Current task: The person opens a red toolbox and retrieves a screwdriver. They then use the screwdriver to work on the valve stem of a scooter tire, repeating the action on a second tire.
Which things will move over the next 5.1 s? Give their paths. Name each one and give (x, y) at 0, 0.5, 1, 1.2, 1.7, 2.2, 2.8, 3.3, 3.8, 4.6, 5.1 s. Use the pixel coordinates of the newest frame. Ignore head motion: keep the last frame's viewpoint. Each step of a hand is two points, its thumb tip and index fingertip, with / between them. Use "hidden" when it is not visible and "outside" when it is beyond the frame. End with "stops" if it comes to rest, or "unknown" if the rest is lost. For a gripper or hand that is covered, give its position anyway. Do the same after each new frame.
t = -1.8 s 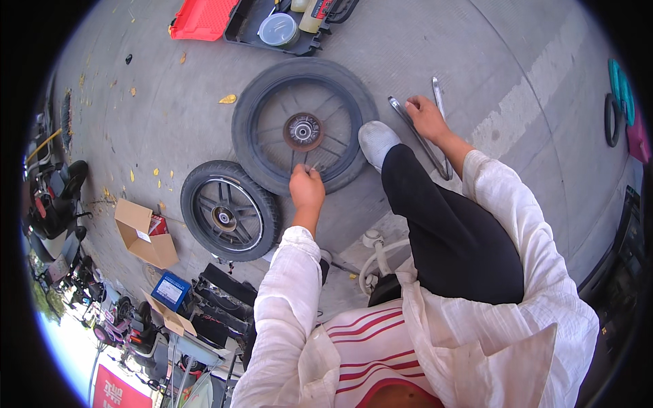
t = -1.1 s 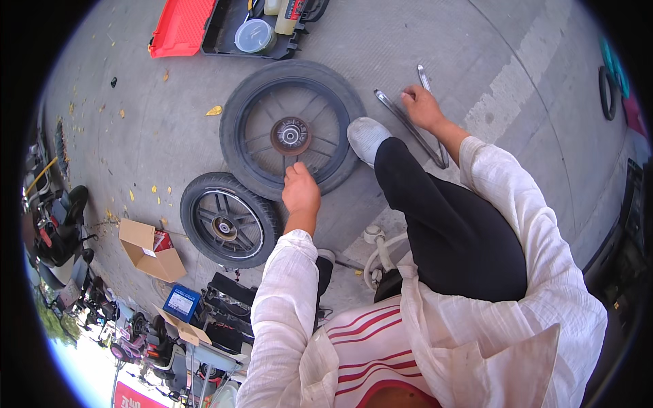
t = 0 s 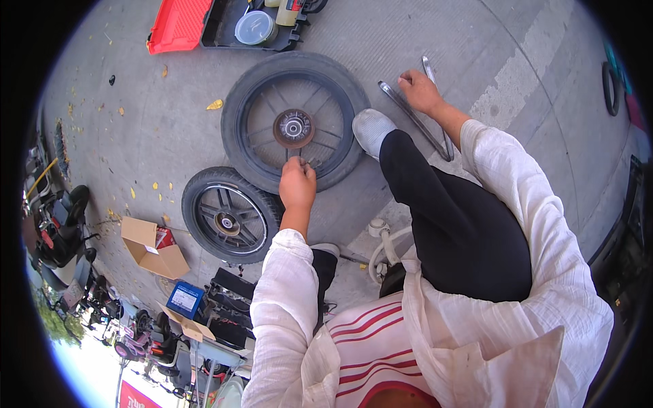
large worn gray scooter wheel with rusty hub: (295, 124) (295, 124) (295, 124) (296, 125) (274, 134) (252, 131) (256, 126) stops
red-handled screwdriver: hidden hidden hidden hidden (434, 103) (432, 95) (294, 127) (300, 131) stops
left hand: (306, 165)/(301, 162) (309, 162)/(301, 166) (285, 166)/(270, 176) (287, 177)/(292, 190) (236, 190)/(242, 186) (207, 177)/(200, 176) (226, 154)/(212, 164) (238, 142)/(217, 157) (242, 144)/(221, 157) unknown
right hand: (399, 79)/(404, 79) (396, 80)/(401, 79) (394, 80)/(400, 79) (398, 77)/(402, 76) (418, 60)/(420, 61) (435, 102)/(440, 93) (302, 125)/(304, 116) (305, 129)/(310, 121) (298, 129)/(311, 121) (296, 129)/(297, 120) (296, 124)/(300, 117)

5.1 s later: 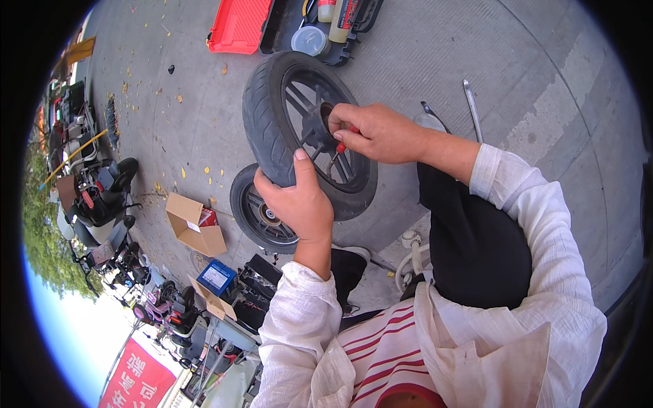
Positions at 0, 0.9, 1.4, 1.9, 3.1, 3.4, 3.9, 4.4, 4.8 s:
large worn gray scooter wheel with rusty hub: (308, 135) (310, 134) (310, 133) (310, 131) (309, 132) (309, 131) (305, 135) (327, 173) (347, 171)
red-handled screwdriver: (342, 146) (345, 146) (339, 150) (345, 147) (396, 77) (448, 78) (442, 97) (437, 103) (437, 103)
right hand: (340, 137)/(344, 131) (358, 144)/(351, 141) (353, 147)/(348, 141) (351, 153)/(347, 144) (389, 88)/(391, 89) (441, 81)/(444, 85) (450, 101)/(455, 88) (457, 140)/(462, 125) (464, 133)/(466, 121)

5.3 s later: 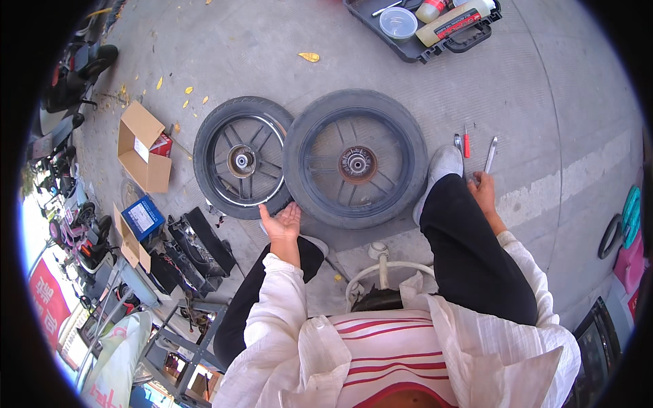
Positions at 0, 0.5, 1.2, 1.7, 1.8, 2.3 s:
smaller black scooter wheel with silver rim: (245, 158) (230, 99) (224, 115) stops
left hand: (257, 203)/(287, 209) (206, 159)/(214, 168) (292, 202)/(296, 200) (291, 218)/(302, 210) (287, 223)/(299, 215) (277, 208)/(287, 209)
right hand: (471, 182)/(476, 174) (479, 187)/(482, 181) (487, 196)/(489, 193) (518, 246)/(516, 241) (520, 244)/(516, 239) (508, 242)/(501, 237)

